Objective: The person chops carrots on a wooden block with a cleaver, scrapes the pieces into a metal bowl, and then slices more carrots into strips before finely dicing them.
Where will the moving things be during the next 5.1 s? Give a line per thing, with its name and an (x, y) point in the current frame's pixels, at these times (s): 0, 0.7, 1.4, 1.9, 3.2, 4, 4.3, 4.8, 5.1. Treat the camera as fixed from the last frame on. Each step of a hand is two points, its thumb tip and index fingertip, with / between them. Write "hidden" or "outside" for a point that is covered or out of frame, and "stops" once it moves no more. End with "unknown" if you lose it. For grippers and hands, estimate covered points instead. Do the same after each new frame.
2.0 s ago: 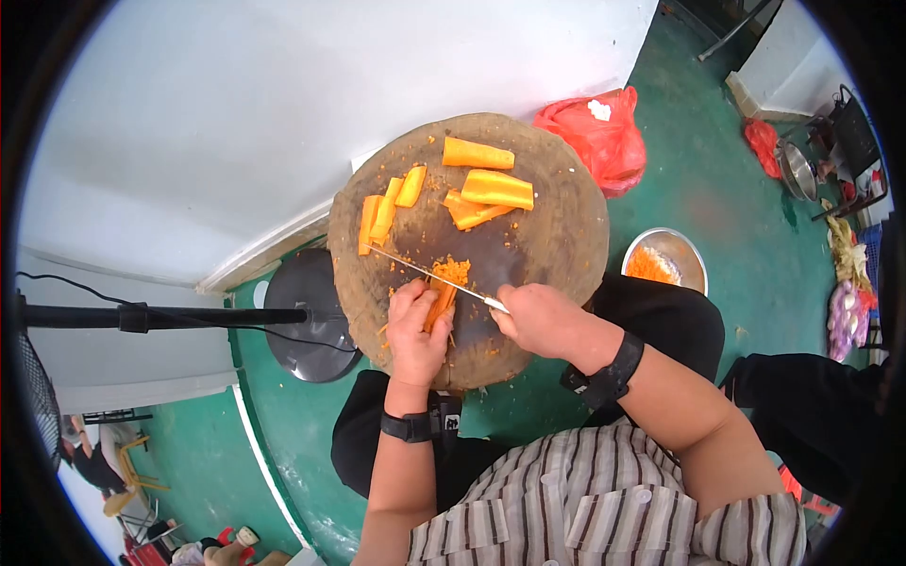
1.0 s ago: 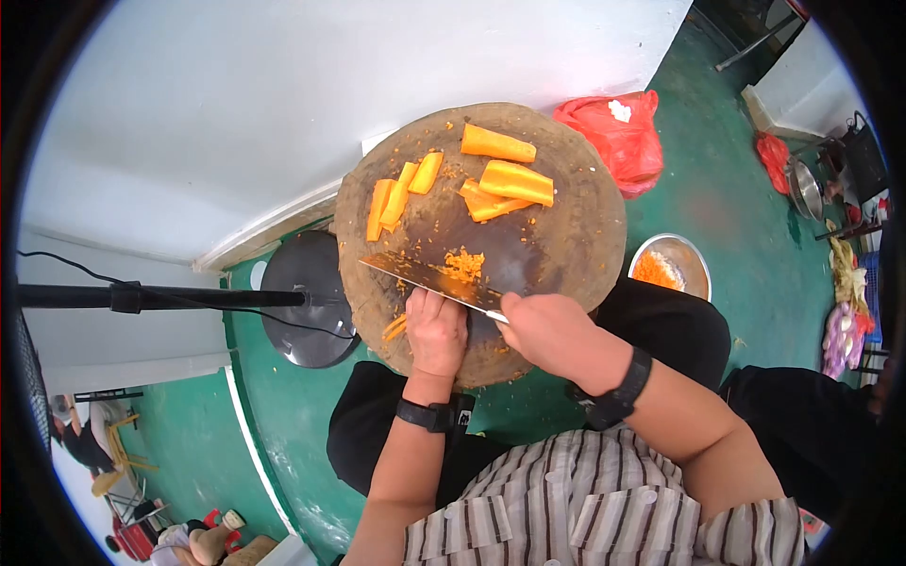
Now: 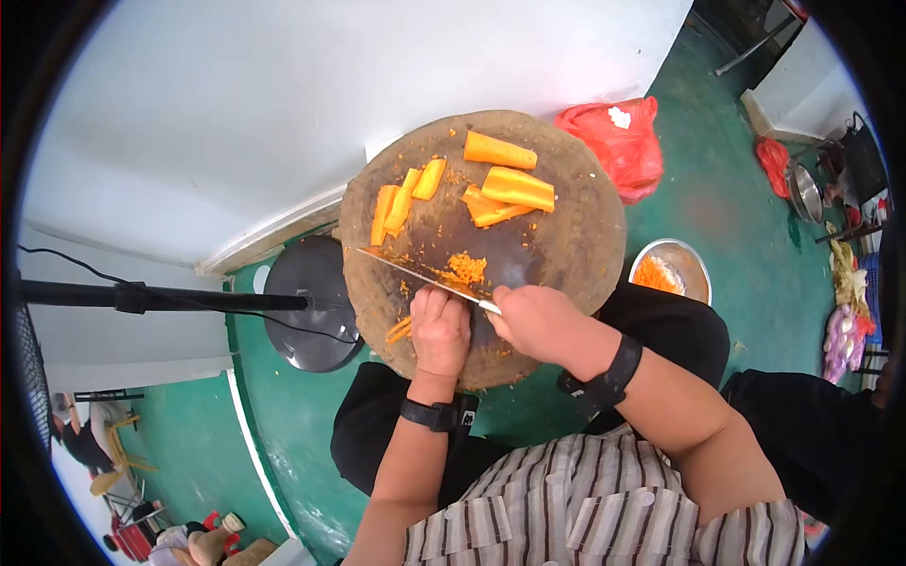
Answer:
steel cleaver: (430, 279) (438, 266) (429, 285) (436, 289) (434, 275) (438, 272) (441, 295) (434, 279) (432, 296)
right hand: (492, 312)/(509, 309) (499, 311)/(512, 307) (493, 323)/(511, 317) (502, 333)/(519, 330) (494, 317)/(512, 312) (494, 316)/(505, 314) (512, 337)/(528, 334) (493, 317)/(508, 310) (501, 341)/(520, 336)

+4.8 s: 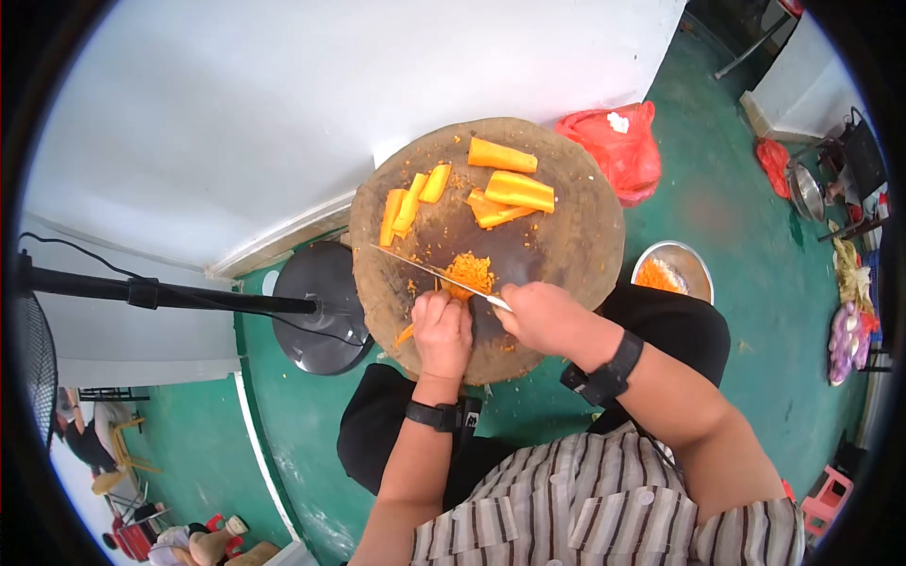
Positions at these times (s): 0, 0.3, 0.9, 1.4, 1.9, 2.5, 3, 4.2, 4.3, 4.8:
steel cleaver: (440, 276) (438, 292) (430, 285) (436, 287) (444, 290) (448, 289) (437, 292) (444, 270) (447, 270) (465, 266)
bunch of thin carrot strips: (456, 291) (455, 293) (454, 295) (453, 297) (452, 298) (452, 299) hidden (453, 306) stops
left hand: (463, 307)/(461, 294) (462, 306)/(461, 295) (464, 308)/(461, 296) (463, 308)/(460, 302) (463, 308)/(459, 301) (459, 316)/(456, 306) (460, 312)/(459, 305) (446, 310)/(446, 300) (436, 310)/(435, 300) (471, 322)/(447, 301)
right hand: (496, 312)/(510, 305) (504, 335)/(522, 330) (496, 322)/(509, 319) (499, 324)/(517, 321) (507, 325)/(520, 321) (513, 325)/(527, 322) (499, 325)/(512, 322) (494, 318)/(505, 316) (502, 318)/(513, 318) (526, 317)/(536, 319)

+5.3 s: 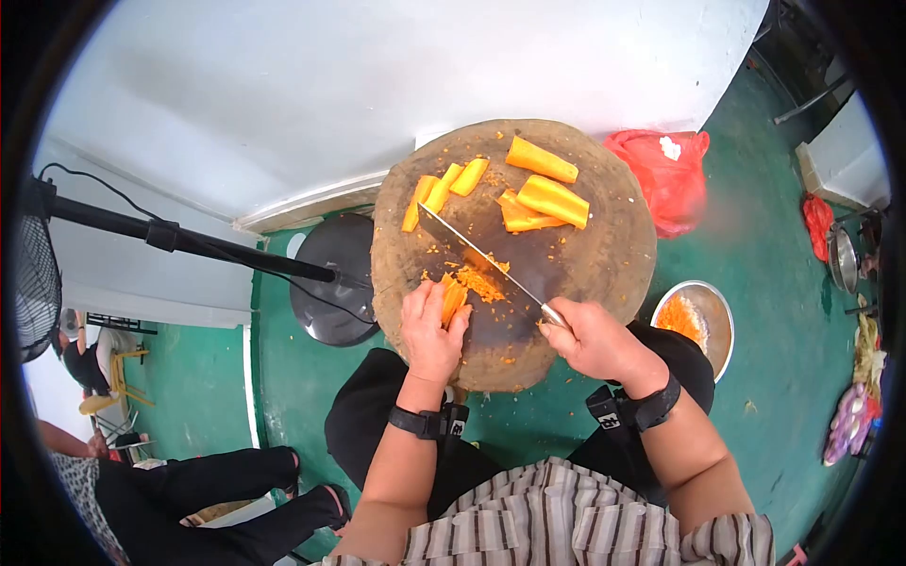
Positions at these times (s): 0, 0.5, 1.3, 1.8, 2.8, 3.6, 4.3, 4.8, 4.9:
steel cleaver: (484, 262) (485, 289) (473, 294) (468, 298) (448, 294) (453, 279) (445, 299) (448, 281) (448, 282)
left hand: (460, 310)/(441, 285) (453, 313)/(435, 286) (459, 316)/(442, 293) (461, 315)/(458, 304) stops
right hand: (544, 329)/(551, 326) (541, 360)/(554, 366) (530, 361)/(541, 354) (525, 364)/(536, 354) (503, 349)/(521, 342) (494, 329)/(513, 328) (497, 354)/(515, 350) (496, 338)/(513, 334) (497, 341)/(515, 336)

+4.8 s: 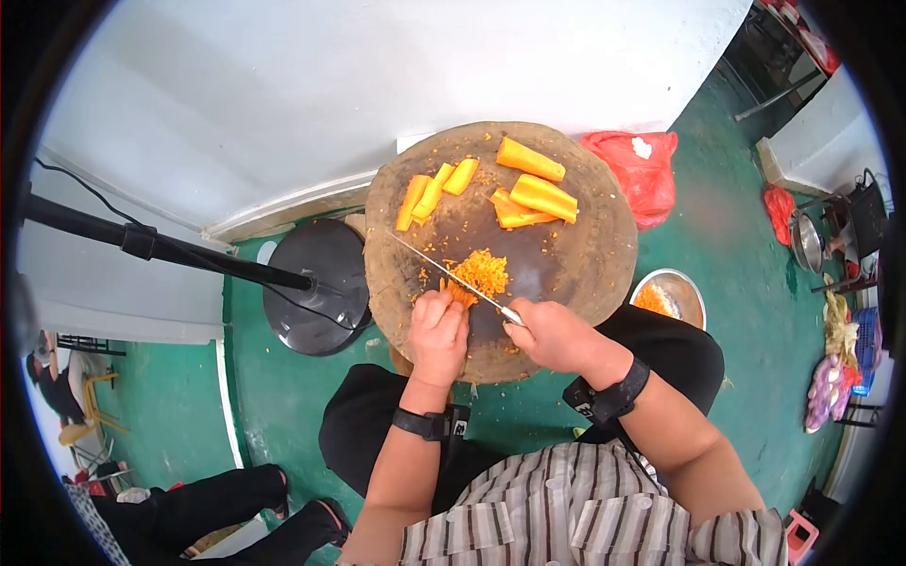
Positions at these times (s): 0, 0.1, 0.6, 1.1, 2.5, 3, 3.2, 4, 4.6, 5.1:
steel cleaver: (454, 276) (455, 277) (439, 288) (452, 274) (450, 280) (435, 293) (438, 280) (447, 299) (441, 293) (446, 277)

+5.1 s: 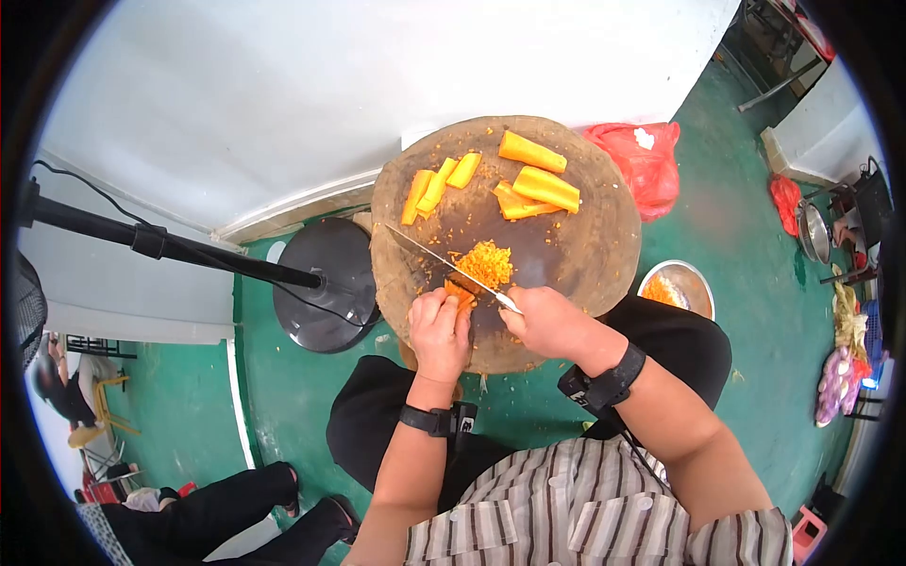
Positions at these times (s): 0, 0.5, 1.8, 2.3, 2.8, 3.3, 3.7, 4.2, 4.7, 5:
steel cleaver: (450, 267) (453, 296) (456, 281) (468, 276) (451, 287) (445, 282) (462, 268) (468, 283) (446, 281) (449, 288)
right hand: (502, 315)/(516, 315) (513, 337)/(528, 334) (509, 325)/(523, 322) (522, 323)/(536, 317) (515, 333)/(531, 326) (507, 327)/(523, 320) (519, 322)/(532, 319) (528, 331)/(540, 324) (505, 319)/(521, 316) (509, 329)/(524, 321)

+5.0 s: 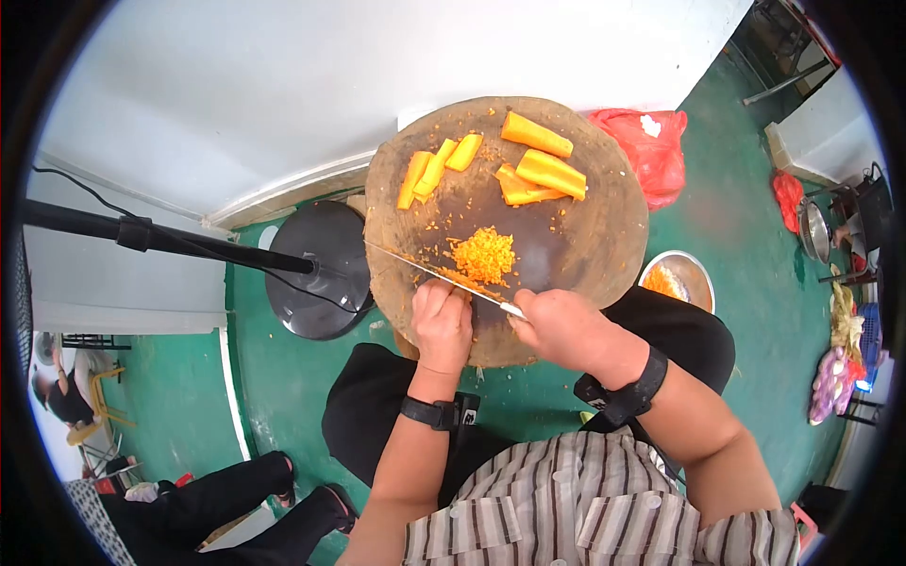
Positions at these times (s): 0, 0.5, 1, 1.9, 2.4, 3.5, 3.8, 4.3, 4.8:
steel cleaver: (449, 279) (444, 263) (429, 272) (432, 276) (473, 259) (457, 275) (462, 279) (454, 275) (456, 264)
left hand: (462, 301)/(463, 294) (459, 299)/(460, 292) (462, 298)/(463, 287) (461, 302)/(460, 295) (450, 292)/(442, 279) (462, 300)/(463, 291) (460, 300)/(461, 288) (459, 302)/(460, 291) (454, 309)/(446, 297)
right hand: (512, 323)/(527, 314) (503, 309)/(517, 306) (496, 314)/(509, 309) (499, 321)/(515, 314) (532, 320)/(544, 320) (514, 324)/(531, 322) (519, 329)/(534, 326) (509, 329)/(525, 328) (514, 321)/(528, 324)

